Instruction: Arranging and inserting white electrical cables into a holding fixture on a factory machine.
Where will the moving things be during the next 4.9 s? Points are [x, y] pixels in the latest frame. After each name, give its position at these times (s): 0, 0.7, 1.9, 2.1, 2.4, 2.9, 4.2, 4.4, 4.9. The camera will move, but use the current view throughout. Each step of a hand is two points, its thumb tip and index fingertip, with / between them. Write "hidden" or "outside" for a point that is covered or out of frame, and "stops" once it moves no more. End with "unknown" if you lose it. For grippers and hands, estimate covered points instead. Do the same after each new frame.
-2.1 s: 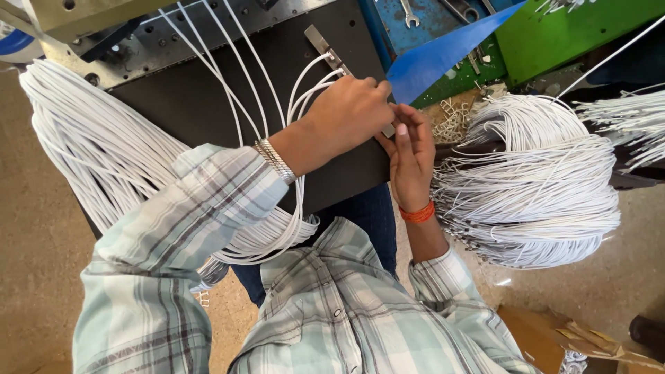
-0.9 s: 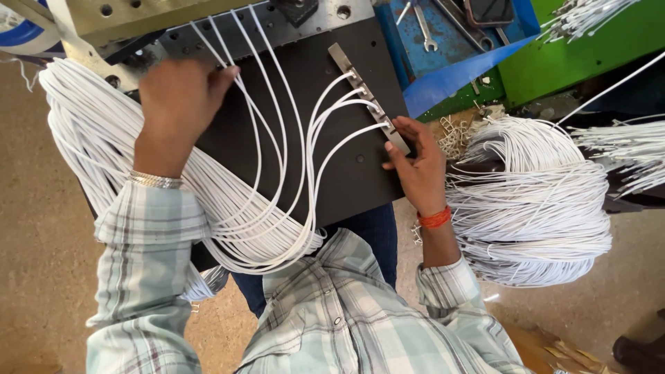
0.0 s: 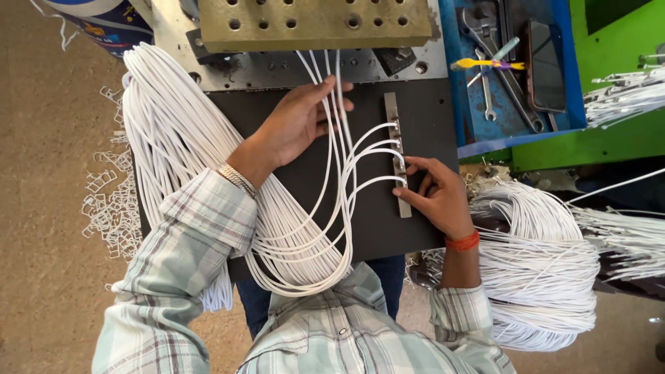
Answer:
bunch of four white cables: [338, 145] [332, 144] [335, 139] [333, 140] [325, 144] [315, 137] [322, 141] [312, 132] [313, 129]
left hand: [329, 81]/[349, 91] [330, 90]/[340, 92] [330, 79]/[341, 93] [329, 79]/[341, 92] [323, 76]/[333, 85] [313, 71]/[328, 83] [329, 77]/[340, 83] [321, 72]/[331, 82] [328, 71]/[344, 85]
right hand: [396, 195]/[405, 159] [432, 160]/[414, 158] [421, 164]/[417, 155] [422, 162]/[415, 155] [435, 108]/[435, 97] [366, 9]/outside [319, 77]/[291, 44] outside outside

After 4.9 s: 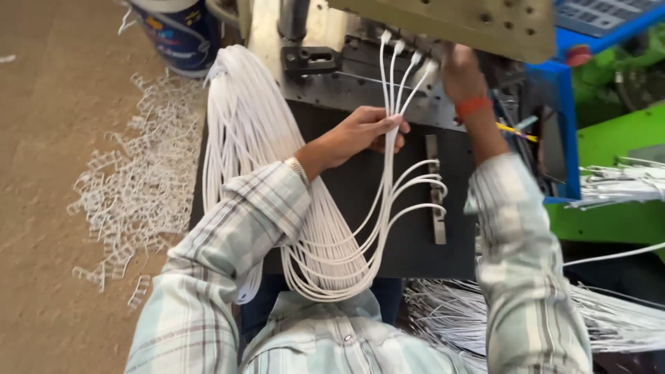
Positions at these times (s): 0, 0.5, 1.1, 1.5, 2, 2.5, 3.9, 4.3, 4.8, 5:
slotted metal fixture bar: [435, 189] [435, 189] [443, 185] [463, 177] [398, 60] hidden [401, 38] hidden hidden hidden
slotted metal fixture bar: [412, 50] [485, 138] [488, 179] stops
bunch of four white cables: [391, 161] [195, 234] hidden hidden hidden hidden hidden hidden hidden hidden
bunch of four white cables: [383, 229] [383, 229] [383, 229] [408, 244] [392, 166] [382, 162] [400, 175] stops
left hand: [396, 116]/[405, 130] [180, 222]/[194, 215] [304, 193]/[309, 183] [413, 227]/[414, 242] [399, 162]/[398, 186] [389, 76]/[371, 76] [390, 16]/[392, 9] [322, 256]/[344, 250] [267, 264]/[265, 251] [279, 268]/[277, 256]
right hand: [445, 51]/[449, 56] [494, 162]/[494, 168] [432, 223]/[448, 204] [477, 202]/[483, 188] [436, 66]/[438, 59] [431, 60]/[429, 51] [427, 179]/[438, 149] [428, 272]/[446, 235] [443, 272]/[437, 233] [441, 263]/[441, 232]

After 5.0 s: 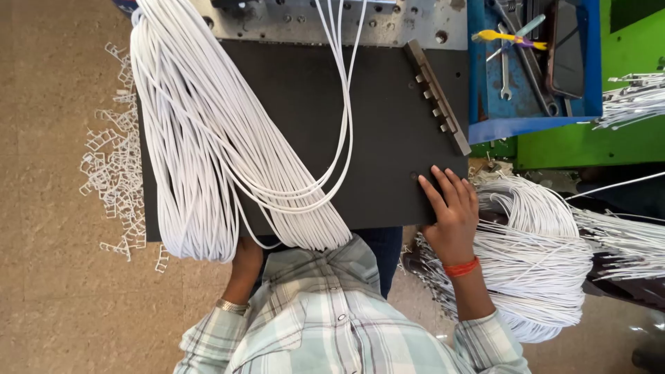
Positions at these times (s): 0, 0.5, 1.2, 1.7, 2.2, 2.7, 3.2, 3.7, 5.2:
slotted metal fixture bar: [437, 98] [440, 104] [430, 133] [430, 133] [430, 133] [430, 133] [433, 137] [395, 132] [400, 144]
bunch of four white cables: hidden [275, 236] [284, 264] [325, 286] [389, 248] [407, 243] [380, 251] [369, 258] [338, 259]
left hand: [264, 234]/[261, 222] [289, 253]/[290, 241] [275, 255]/[276, 256] [250, 254]/[266, 254] [396, 269]/[397, 223] [389, 257]/[378, 263] [416, 120]/[423, 110] [365, 96]/[370, 95] [393, 129]/[392, 128]
right hand: [426, 211]/[421, 178] [449, 153]/[461, 130] [346, 272]/[341, 251] [387, 297]/[385, 284] [424, 249]/[423, 232] [467, 196]/[441, 180] [463, 193]/[461, 178] [435, 170]/[419, 166] [441, 181]/[426, 177]

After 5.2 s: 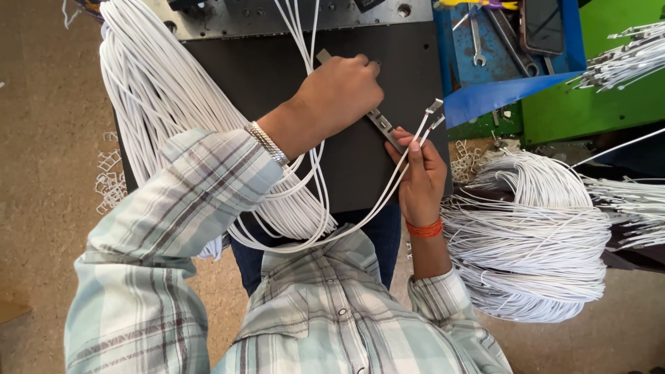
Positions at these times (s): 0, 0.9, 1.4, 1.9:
slotted metal fixture bar: [372, 112] [378, 117] [355, 90] [354, 88]
bunch of four white cables: [322, 234] [323, 225] [329, 223] [325, 214]
left hand: [360, 97]/[359, 96] [371, 103]/[370, 102] [419, 135]/[419, 123] [382, 132]/[382, 125]
right hand: [417, 144]/[402, 142] [418, 142]/[402, 135] [413, 146]/[401, 131] [419, 141]/[413, 125]

